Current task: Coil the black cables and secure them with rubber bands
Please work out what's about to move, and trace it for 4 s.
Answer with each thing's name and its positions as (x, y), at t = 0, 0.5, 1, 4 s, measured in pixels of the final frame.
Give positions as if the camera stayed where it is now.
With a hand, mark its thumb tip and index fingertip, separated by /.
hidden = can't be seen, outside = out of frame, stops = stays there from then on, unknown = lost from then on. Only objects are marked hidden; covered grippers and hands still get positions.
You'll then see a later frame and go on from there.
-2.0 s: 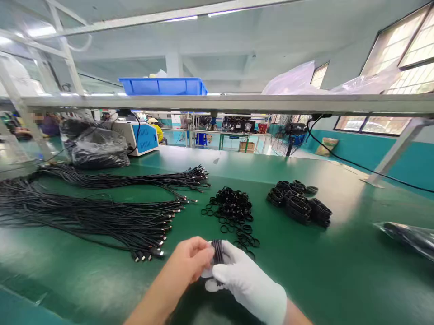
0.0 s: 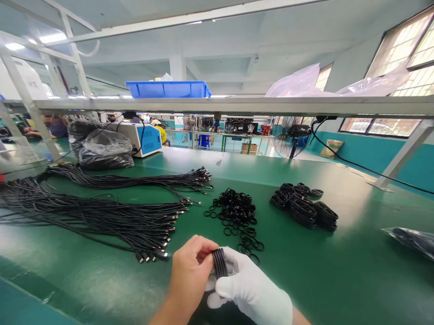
left hand: (211, 254)/(219, 254) (213, 249)/(221, 247) (216, 254)/(221, 239) (167, 269)/(179, 273)
right hand: (216, 296)/(206, 262) (219, 278)/(210, 256) (230, 247)/(206, 263) unknown

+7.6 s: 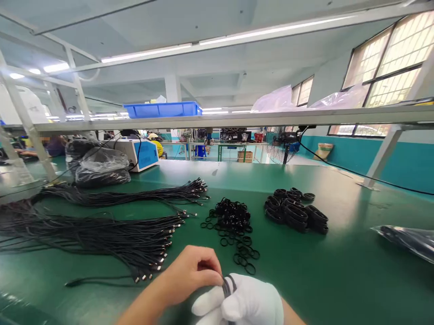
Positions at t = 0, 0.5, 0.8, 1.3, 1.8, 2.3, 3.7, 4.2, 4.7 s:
black cable: (228, 289) (227, 274) (218, 310) (227, 271) (213, 319) (216, 304) (229, 314) (241, 323) (230, 316)
right hand: (228, 315)/(203, 310) (223, 261)/(214, 257) outside (225, 249)/(216, 241) (203, 314)/(187, 319) (207, 297)/(191, 314) outside unknown

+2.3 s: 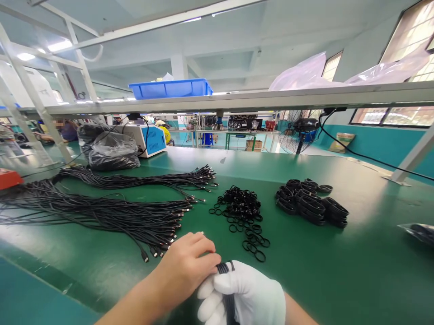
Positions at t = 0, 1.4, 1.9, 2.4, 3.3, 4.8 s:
black cable: (227, 287) (245, 302) (254, 309) (244, 303) (228, 277) (222, 291)
right hand: (218, 281)/(201, 294) (240, 324)/(221, 311) unknown

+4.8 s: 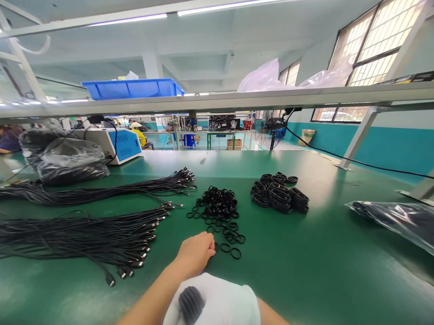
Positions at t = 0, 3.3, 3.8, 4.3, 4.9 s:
black cable: (191, 304) (207, 255) (209, 262) (199, 279) (193, 264)
black rubber band: (216, 246) hidden (199, 266) hidden hidden
right hand: (177, 310)/(170, 314) (204, 311)/(195, 256) (204, 299)/(196, 257) (207, 271)/(178, 276) (186, 279)/(183, 258)

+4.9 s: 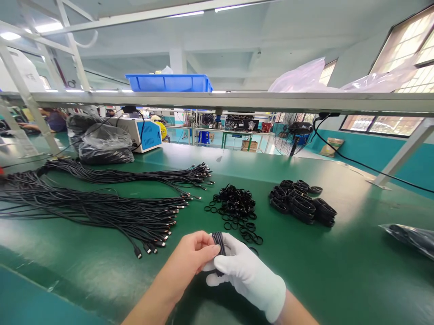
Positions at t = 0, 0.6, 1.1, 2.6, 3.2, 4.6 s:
black cable: (219, 251) (215, 258) (215, 253) (216, 249) (258, 201) hidden
left hand: (220, 246)/(214, 253) (204, 251)/(217, 241) (205, 246)/(216, 241) (208, 247)/(211, 230) (203, 228)/(203, 230) (159, 244)/(169, 240)
right hand: (215, 262)/(207, 244) (213, 272)/(206, 250) (211, 278)/(204, 250) (213, 264)/(212, 240) (255, 206)/(257, 202) (214, 233)/(218, 220)

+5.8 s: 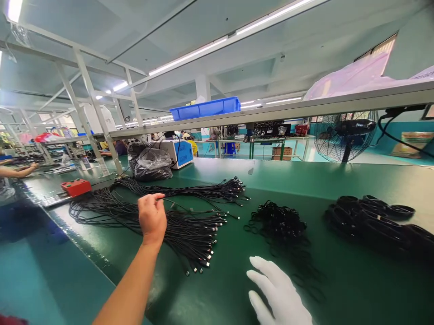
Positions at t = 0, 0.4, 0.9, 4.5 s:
black cable: (166, 200) (173, 204) (263, 315) (299, 296)
left hand: (164, 202)/(168, 200) (176, 209)/(180, 209) (249, 303)/(256, 300) (271, 320)/outside
right hand: (255, 290)/(249, 276) (257, 291)/(249, 278) (261, 324)/outside (300, 274)/(289, 271)

